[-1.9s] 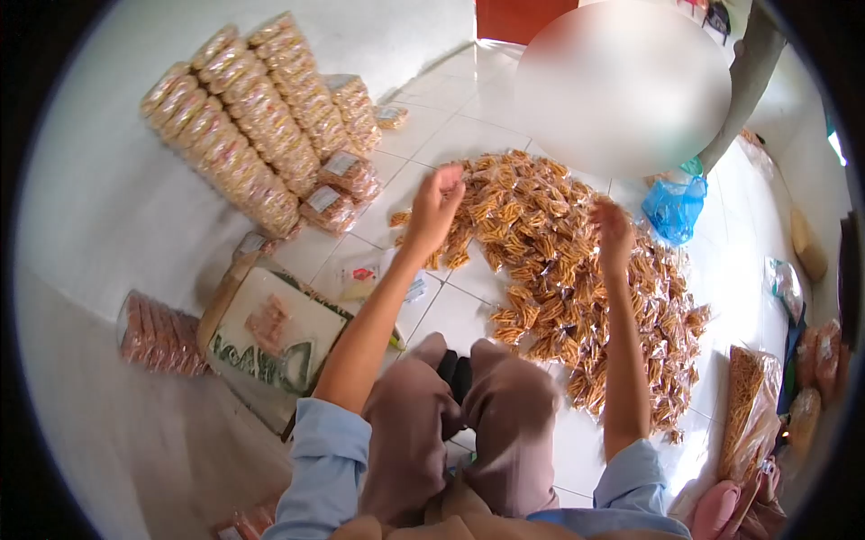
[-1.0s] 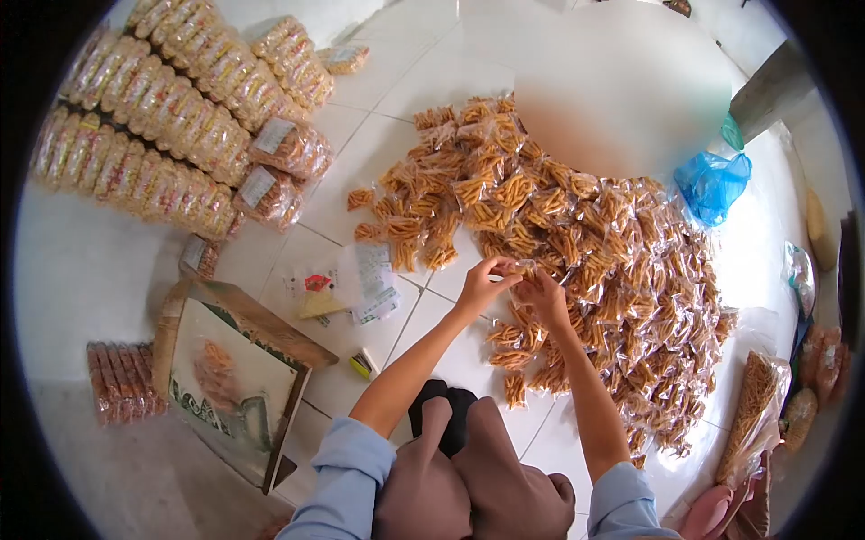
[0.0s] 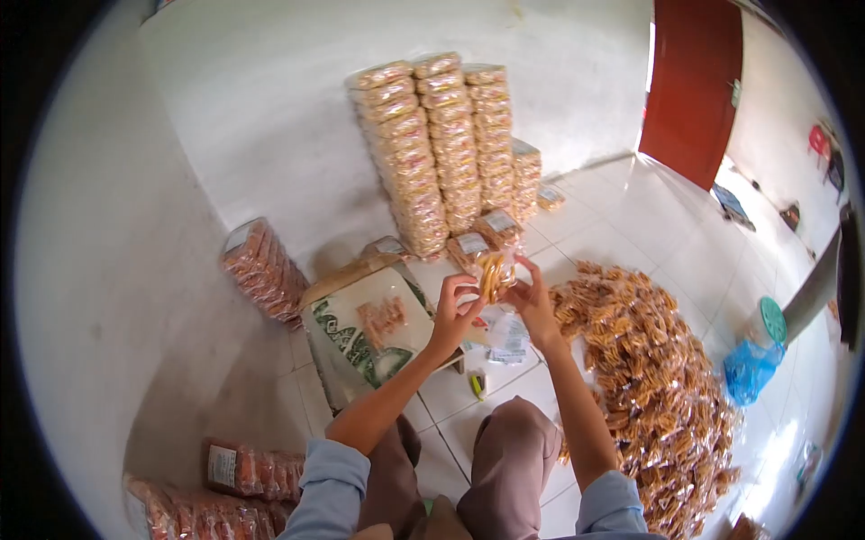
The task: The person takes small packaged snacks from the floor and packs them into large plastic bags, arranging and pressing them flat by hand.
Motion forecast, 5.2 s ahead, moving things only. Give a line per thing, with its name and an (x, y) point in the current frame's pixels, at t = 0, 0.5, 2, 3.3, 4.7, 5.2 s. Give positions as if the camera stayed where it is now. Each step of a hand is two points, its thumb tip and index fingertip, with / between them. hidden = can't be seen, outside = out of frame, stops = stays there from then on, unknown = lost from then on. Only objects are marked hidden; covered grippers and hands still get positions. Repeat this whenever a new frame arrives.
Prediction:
small packet of orange snack sticks: (495, 275) (373, 306) (407, 389) (386, 347) (387, 342) (380, 337)
large clear plastic bag of snack packets: (384, 321) (384, 321) (397, 338) stops
left hand: (485, 300)/(476, 279) (374, 315)/(368, 303) (391, 361)/(379, 346) (365, 323)/(361, 310) (373, 343)/(375, 336) (369, 343)/(368, 338)
right hand: (502, 288)/(514, 258) (374, 309)/(380, 290) (405, 389)/(404, 374) (391, 359)/(395, 348) (390, 351)/(394, 337) (381, 343)/(390, 334)

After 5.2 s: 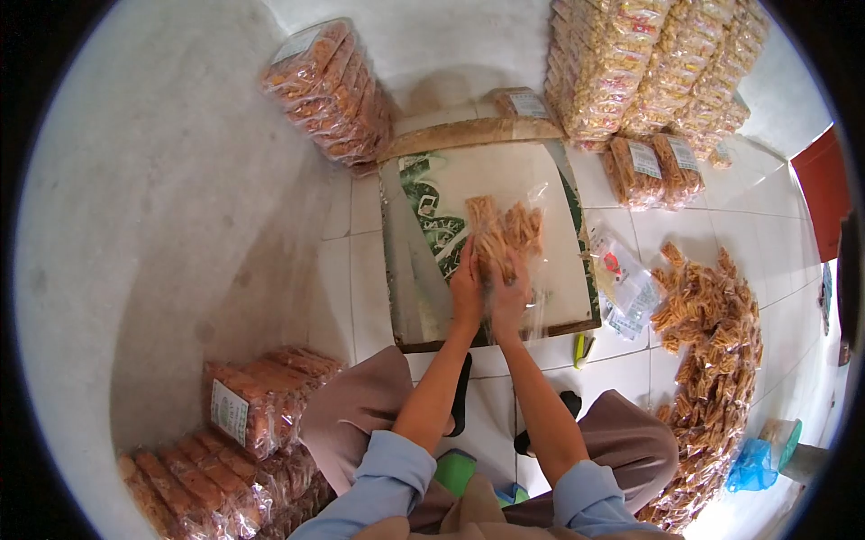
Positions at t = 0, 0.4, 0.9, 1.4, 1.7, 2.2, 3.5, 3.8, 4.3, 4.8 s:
small packet of orange snack sticks: (495, 251) (486, 249) (483, 246) (496, 259) (493, 262) (499, 262) (502, 267) (508, 264) (508, 268) (510, 261)
left hand: (474, 254)/(471, 239) (470, 256)/(450, 237) (461, 237)/(442, 227) (477, 202)/(462, 185) (486, 204)/(483, 197) (497, 218)/(495, 196) (502, 224)/(505, 197) (503, 220)/(500, 199) (484, 248)/(477, 225) (497, 240)/(493, 233)
right hand: (496, 265)/(511, 251) (492, 271)/(502, 242) (492, 278)/(497, 247) (526, 264)/(539, 252) (519, 259)/(524, 249) (528, 261)/(524, 240) (533, 264)/(528, 241) (537, 265)/(535, 240) (533, 271)/(533, 258) (519, 266)/(521, 242)

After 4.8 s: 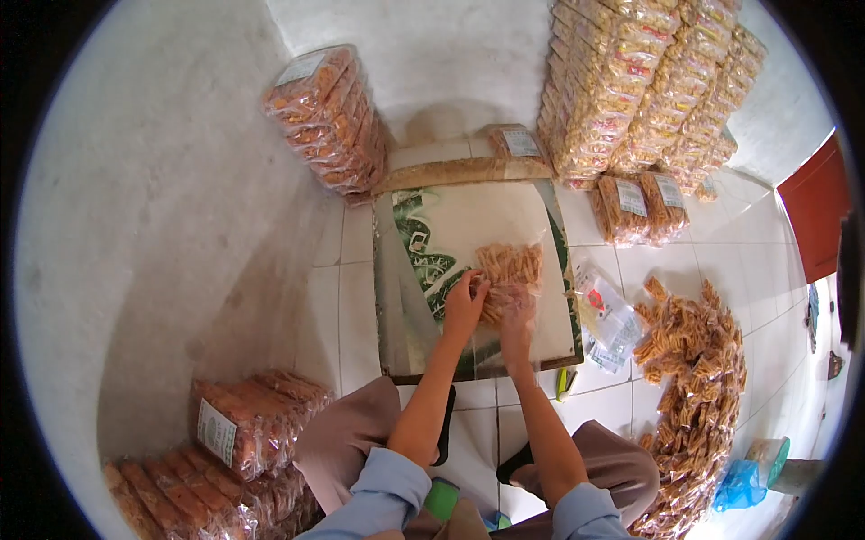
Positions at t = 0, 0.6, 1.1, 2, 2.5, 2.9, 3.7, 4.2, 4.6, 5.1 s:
left hand: (486, 280)/(482, 272) (480, 277)/(470, 264) (479, 289)/(471, 269) (479, 294)/(464, 274) (478, 305)/(471, 281) (478, 238)/(466, 217) (488, 253)/(486, 247) (490, 288)/(473, 267) (496, 297)/(474, 270) (494, 302)/(477, 268)
right hand: (506, 305)/(509, 282) (477, 338)/(495, 298) (483, 309)/(498, 281) (488, 318)/(506, 284) (488, 303)/(496, 276) (495, 309)/(505, 287) (499, 303)/(511, 279) (501, 300)/(506, 281) (496, 292)/(502, 271) (491, 303)/(498, 276)

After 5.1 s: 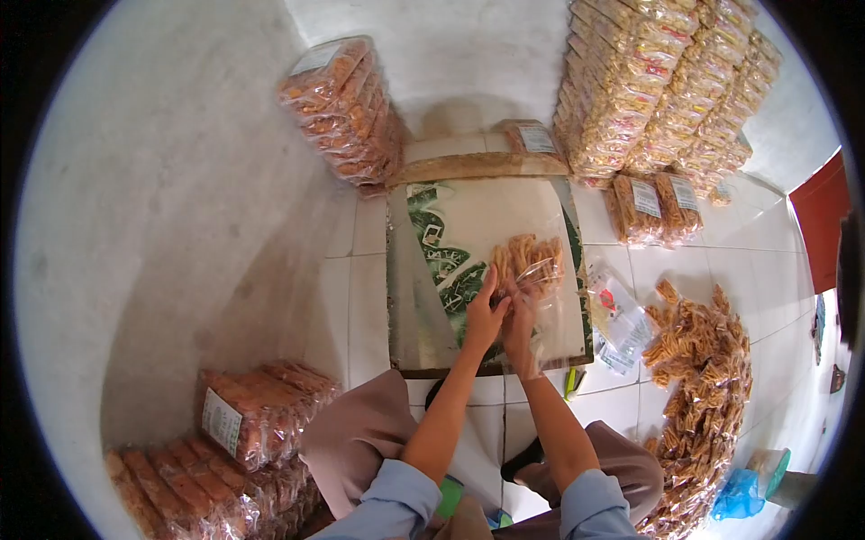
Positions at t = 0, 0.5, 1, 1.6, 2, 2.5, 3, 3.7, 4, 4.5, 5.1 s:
large clear plastic bag of snack packets: (527, 273) (526, 277) (528, 277) (530, 278) (529, 275) (535, 280) (537, 277) (539, 276) (537, 274) (528, 291) (519, 300)
left hand: (507, 298)/(491, 263) (505, 275)/(483, 253) (513, 279)/(491, 255) (511, 283)/(492, 255) (508, 282)/(492, 254) (526, 244)/(512, 223) (522, 248)/(519, 239) (524, 251)/(522, 243) (531, 238)/(520, 224) (542, 256)/(527, 240) (541, 267)/(529, 248)
right hand: (504, 299)/(512, 273) (519, 297)/(528, 287) (524, 287)/(528, 292) (522, 293)/(533, 270) (517, 298)/(522, 268) (522, 293)/(526, 281) (532, 301)/(531, 290) (536, 302)/(542, 300) (547, 299)/(547, 296) (544, 310)/(543, 305) (537, 322)/(556, 300)

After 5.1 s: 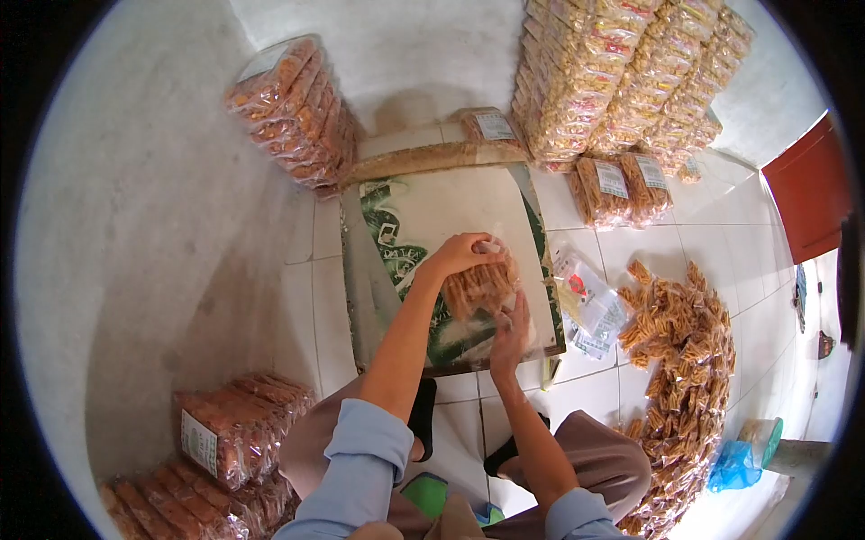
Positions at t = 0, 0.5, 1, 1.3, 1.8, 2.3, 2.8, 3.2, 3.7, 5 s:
left hand: (501, 259)/(489, 240) (503, 268)/(495, 242) (502, 268)/(498, 238) (494, 258)/(489, 254) (505, 255)/(506, 242) (515, 267)/(518, 248) (462, 305)/(443, 292) (447, 325)/(444, 315) (457, 328)/(443, 300) (475, 276)/(449, 272)
right hand: (502, 316)/(520, 292) (495, 322)/(509, 300) (490, 317)/(499, 301) (490, 312)/(499, 307) (499, 320)/(513, 304) (499, 309)/(519, 287) (482, 325)/(518, 299) (463, 331)/(503, 314) (464, 319)/(470, 315) (501, 270)/(514, 268)

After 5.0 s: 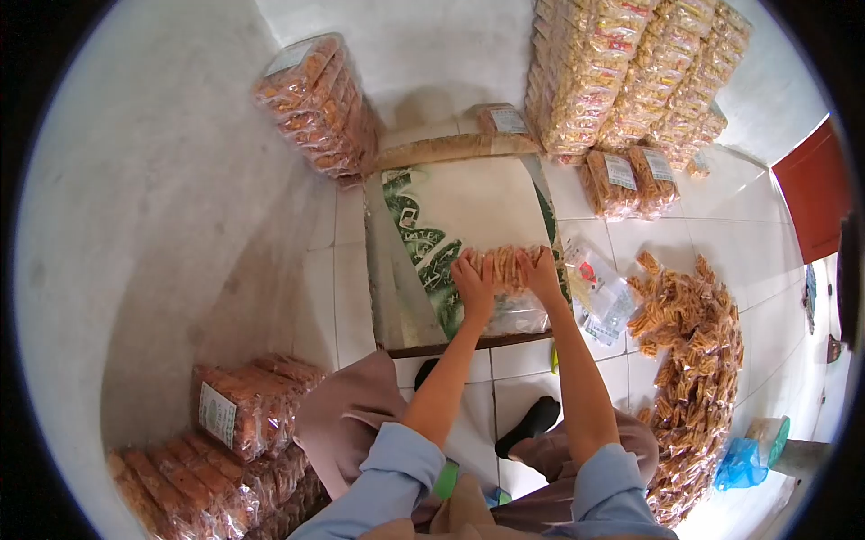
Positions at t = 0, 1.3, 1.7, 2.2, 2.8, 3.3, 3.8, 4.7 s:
large clear plastic bag of snack packets: (504, 278) (506, 279) (507, 282) (511, 283) (511, 295) (511, 295) (506, 283) (500, 281)
left hand: (490, 255)/(465, 253) (495, 264)/(452, 259) (500, 297)/(478, 289) (495, 307)/(466, 288) (501, 361)/(457, 321) (489, 374)/(488, 347) (477, 369)/(484, 346) (464, 366)/(470, 341)
right hand: (514, 252)/(527, 252) (531, 277)/(547, 276) (517, 303)/(523, 309) (527, 298)/(526, 292) (575, 353)/(577, 344) (507, 379)/(514, 358) (517, 307)/(516, 286) (482, 304)/(477, 289)

